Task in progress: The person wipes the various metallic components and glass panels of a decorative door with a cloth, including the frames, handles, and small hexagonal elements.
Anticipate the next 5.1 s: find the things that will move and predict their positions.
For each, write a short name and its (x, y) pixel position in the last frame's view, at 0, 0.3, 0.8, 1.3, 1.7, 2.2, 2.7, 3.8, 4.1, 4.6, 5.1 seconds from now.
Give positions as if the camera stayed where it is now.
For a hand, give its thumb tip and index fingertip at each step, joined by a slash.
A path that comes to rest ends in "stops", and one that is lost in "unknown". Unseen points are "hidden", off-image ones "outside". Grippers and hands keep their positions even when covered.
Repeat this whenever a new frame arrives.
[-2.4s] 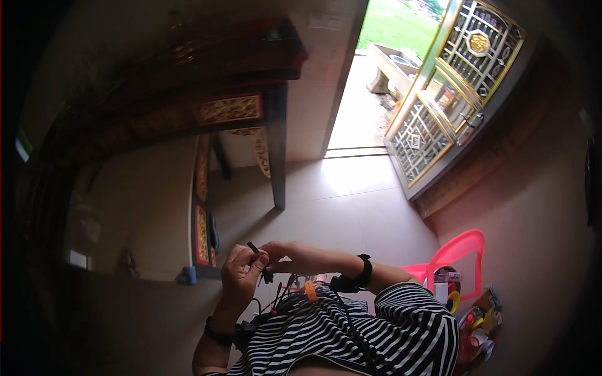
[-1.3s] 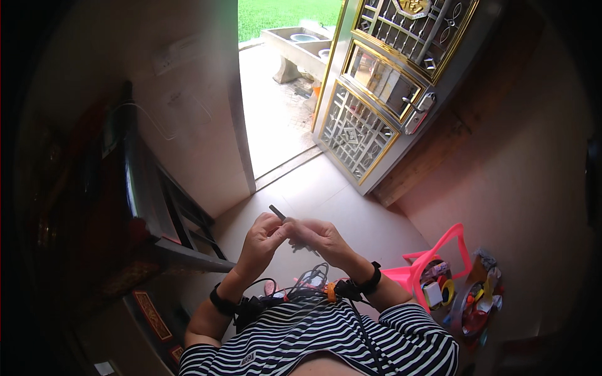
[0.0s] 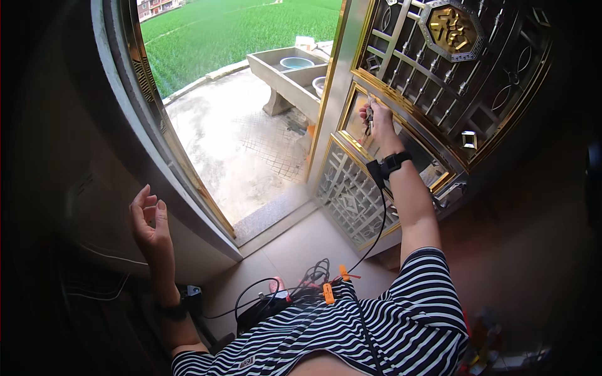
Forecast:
bunch of keys with small metal tool: (369, 117) (364, 96) (362, 90) (358, 84) (364, 86) (295, 79) (332, 156) hidden hidden hidden hidden
left hand: (157, 203)/(149, 188) (159, 192)/(153, 182) (160, 183)/(154, 175) (165, 199)/(159, 188) (169, 197)/(163, 186) (184, 204)/(180, 194) (180, 221)/(175, 211) (152, 182)/(145, 188) stops
right hand: (371, 98)/(363, 103) (367, 78)/(360, 85) (366, 76)/(362, 80) (367, 76)/(365, 80) (364, 73)/(362, 76) (295, 71)/(292, 81) (325, 144)/(325, 151) (370, 70)/(376, 76) (369, 71)/(375, 76) (376, 74)/(378, 82) (373, 73)/(373, 79)

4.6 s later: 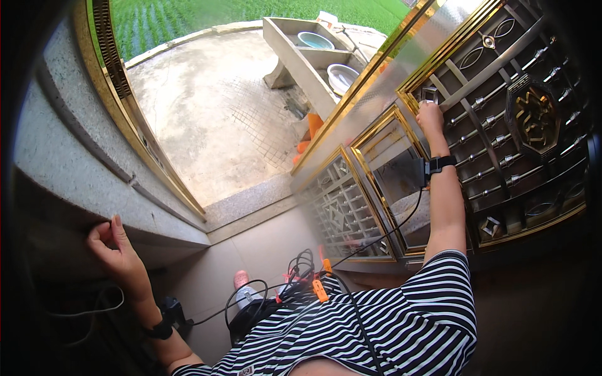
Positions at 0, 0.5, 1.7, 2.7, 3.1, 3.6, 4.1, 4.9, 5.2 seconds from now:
right hand: (420, 101)/(418, 109) (419, 101)/(417, 108) (418, 98)/(420, 105) (418, 103)/(419, 108) (422, 96)/(418, 105) (418, 101)/(423, 107) (416, 102)/(418, 109) (428, 97)/(428, 102) (424, 100)/(425, 104)

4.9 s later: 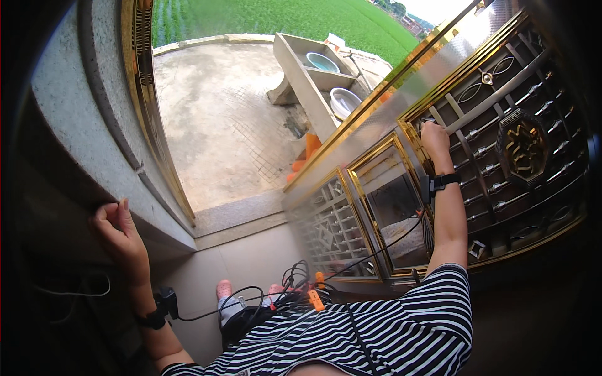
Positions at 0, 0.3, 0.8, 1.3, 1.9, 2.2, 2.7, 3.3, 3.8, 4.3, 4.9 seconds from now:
bunch of keys with small metal tool: hidden hidden (422, 135) (421, 137) (410, 142) (411, 143) (409, 142) hidden hidden (421, 134) (351, 204)
right hand: (425, 128)/(425, 132) (422, 130)/(422, 134) (421, 125)/(418, 131) (419, 125)/(417, 131) (408, 131)/(406, 136) (412, 128)/(409, 132) (412, 128)/(406, 133) (417, 129)/(413, 138) (420, 129)/(422, 135) (419, 124)/(420, 136) (347, 193)/(350, 205)

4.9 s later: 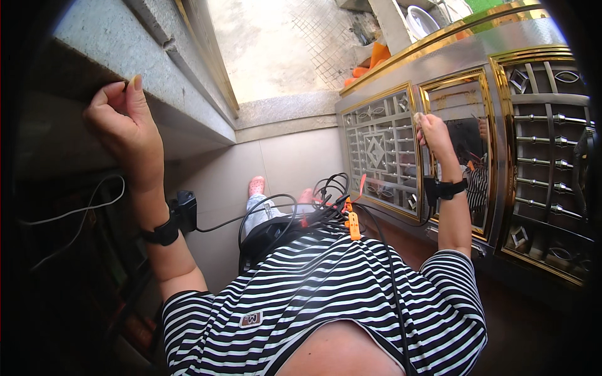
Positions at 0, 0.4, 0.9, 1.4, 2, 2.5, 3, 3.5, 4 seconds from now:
bunch of keys with small metal tool: (420, 127) (379, 195) (377, 215) (388, 194) (395, 187) (398, 177) (462, 133) (499, 87) (500, 85)
left hand: (142, 79)/(120, 87) (136, 85)/(116, 90) (121, 69)/(62, 107) (107, 81)/(85, 115) (95, 89)/(82, 120) (95, 97)/(85, 115) (161, 28)/(147, 13) outside (288, 2)/outside
right hand: (419, 114)/(417, 127) (382, 185)/(377, 198) (380, 208)/(375, 217) (391, 188)/(388, 197) (398, 181)/(395, 189) (400, 171)/(398, 179) (469, 123)/(459, 128) (503, 85)/(499, 94) (501, 85)/(501, 94)

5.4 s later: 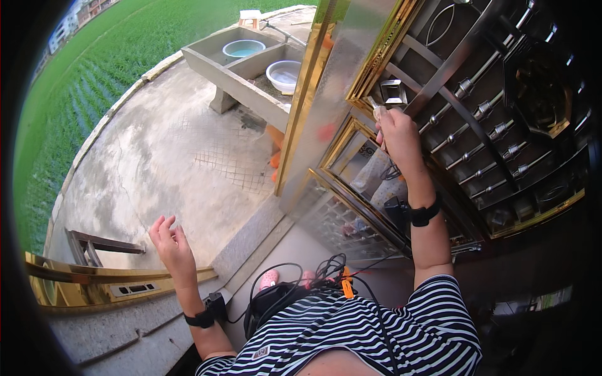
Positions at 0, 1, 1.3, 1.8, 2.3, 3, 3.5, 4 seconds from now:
bunch of keys with small metal tool: (380, 122) (387, 260) (393, 328) outside outside outside hidden hidden
left hand: (176, 228)/(172, 217) (216, 185)/(217, 175) (291, 190)/(298, 182) (388, 290)/(398, 287) (426, 361)/(432, 361) outside outside outside
right hand: (378, 111)/(378, 128) (387, 246)/(379, 254) (398, 313)/(387, 317) outside outside unknown

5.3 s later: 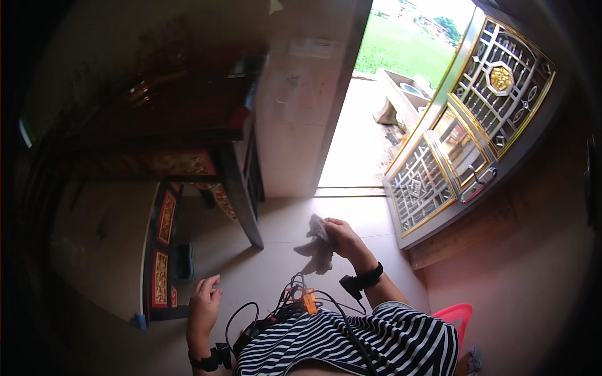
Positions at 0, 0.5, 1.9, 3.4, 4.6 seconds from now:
gray-purple cleaning cloth: (318, 246) (379, 216) (445, 129) (444, 95) (446, 96)
left hand: (219, 291)/(215, 277) (363, 213)/(365, 196) (431, 118)/(430, 120) (455, 75)/(453, 64) (455, 76)/(452, 66)
right hand: (319, 219)/(311, 228) (377, 203)/(367, 208) (446, 134)/(442, 131) (449, 97)/(451, 98) (447, 101)/(450, 100)

